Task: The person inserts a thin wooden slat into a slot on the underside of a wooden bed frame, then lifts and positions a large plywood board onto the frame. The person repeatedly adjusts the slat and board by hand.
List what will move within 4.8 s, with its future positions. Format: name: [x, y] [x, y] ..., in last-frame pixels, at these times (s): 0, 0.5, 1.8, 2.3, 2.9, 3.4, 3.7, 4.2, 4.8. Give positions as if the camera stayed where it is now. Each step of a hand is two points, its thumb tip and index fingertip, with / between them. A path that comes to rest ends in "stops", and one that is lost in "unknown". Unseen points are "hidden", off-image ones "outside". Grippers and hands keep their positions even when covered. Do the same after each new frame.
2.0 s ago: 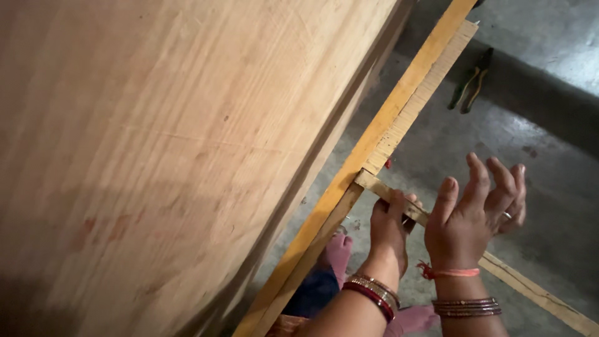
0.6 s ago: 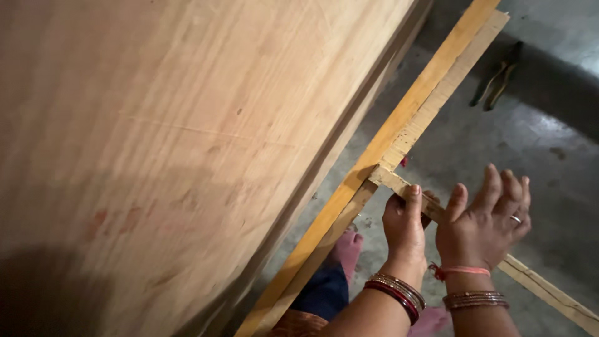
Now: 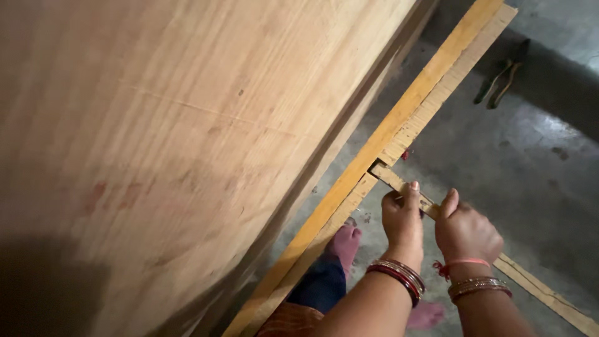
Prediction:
thin wooden slat: [501, 263] [495, 266] outside outside outside outside outside outside outside
left hand: [413, 186]/[407, 192] [421, 196]/[420, 208] outside/[550, 292] outside/[531, 296] outside outside outside outside outside
right hand: [450, 194]/[447, 217] [506, 230]/[506, 238] outside outside outside outside outside outside outside

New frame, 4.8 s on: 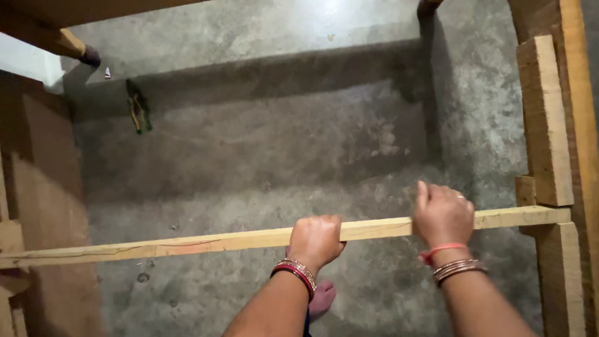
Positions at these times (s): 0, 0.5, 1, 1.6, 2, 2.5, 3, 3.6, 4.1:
thin wooden slat: [279, 238] [271, 238] [271, 243] [294, 248] [302, 246] [296, 248] [293, 249] [294, 243] [282, 245]
left hand: [341, 237]/[332, 230] [339, 237]/[333, 230] [405, 238]/[401, 222] [407, 250]/[398, 241] [408, 255]/[401, 244] [406, 255]/[400, 246] [408, 253]/[399, 243] [410, 245]/[400, 238] [412, 246]/[402, 237]
right hand: [416, 183]/[421, 193] [419, 190]/[419, 206] [418, 197]/[419, 209] [524, 233]/[514, 243] [534, 243]/[500, 228] [528, 239]/[495, 230] [468, 215]/[471, 203] [462, 204]/[460, 218] [463, 206]/[458, 216]

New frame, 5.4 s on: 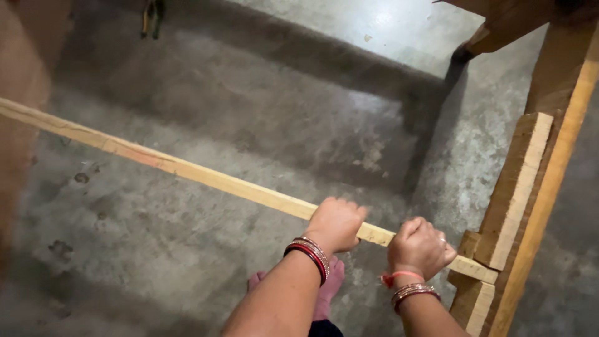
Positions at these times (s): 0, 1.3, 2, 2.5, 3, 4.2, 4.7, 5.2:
thin wooden slat: [223, 183] outside stops
left hand: [354, 233]/[360, 215] [317, 247]/[324, 195] [311, 311]/[328, 217] [228, 291]/[255, 193] [62, 307]/outside unknown
right hand: [416, 220]/[409, 229] [352, 245]/[370, 206] [359, 252]/[389, 192] [339, 222]/[384, 146] [156, 200]/[185, 88] outside unknown

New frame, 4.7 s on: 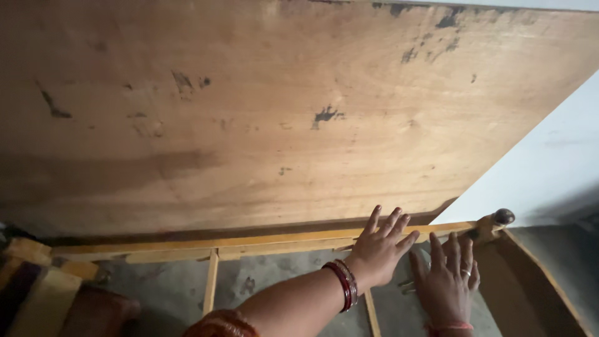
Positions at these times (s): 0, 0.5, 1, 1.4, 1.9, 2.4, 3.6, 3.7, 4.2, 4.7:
large plywood board: [262, 122] [262, 122] [262, 122] [262, 122] [291, 112] [288, 113] [296, 122] [293, 123] stops
left hand: [391, 256]/[418, 231] [362, 200]/[389, 178] [362, 101]/[385, 68] [370, 19]/outside [377, 9]/outside outside outside outside outside [379, 5]/outside
right hand: [412, 254]/[435, 231] [373, 202]/[396, 182] [371, 98]/[393, 72] [377, 28]/outside outside outside outside outside outside outside

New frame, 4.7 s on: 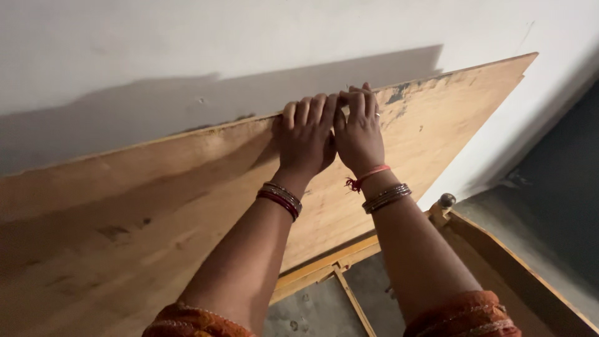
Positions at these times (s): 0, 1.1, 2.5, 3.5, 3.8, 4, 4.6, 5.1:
large plywood board: [253, 211] [256, 204] [249, 206] [233, 213] [228, 215] [227, 219] [196, 221] [199, 229]
left hand: [329, 127]/[330, 96] [333, 119]/[327, 99] [336, 116]/[327, 120] [334, 114]/[313, 127] [335, 115]/[310, 136] [335, 116]/[306, 134] [328, 103]/[294, 129] [318, 101]/[291, 132]
right hand: [337, 111]/[342, 97] [366, 91]/[391, 108] [358, 94]/[373, 82] [365, 97]/[366, 114] [359, 92]/[360, 116] [362, 91]/[354, 109] [352, 69]/[346, 102] [344, 76]/[342, 102]

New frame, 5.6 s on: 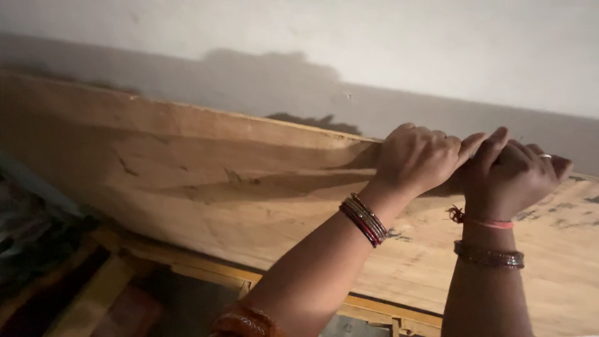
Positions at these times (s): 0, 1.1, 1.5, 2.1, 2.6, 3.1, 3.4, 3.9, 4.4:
large plywood board: [304, 206] [301, 216] [317, 216] [318, 218] [314, 223] [308, 214] [307, 215] [318, 215] [316, 223]
left hand: [483, 142]/[434, 169] [482, 144]/[446, 178] [483, 138]/[442, 167] [486, 138]/[445, 166] [491, 144]/[450, 170] [488, 137]/[449, 166] [491, 138]/[451, 166] [497, 140]/[449, 167] [499, 149]/[449, 172]
right hand: [511, 140]/[487, 163] [516, 137]/[487, 168] [502, 124]/[487, 159] [504, 127]/[489, 158] [495, 132]/[488, 165] [498, 125]/[487, 158] [499, 130]/[488, 158] stops

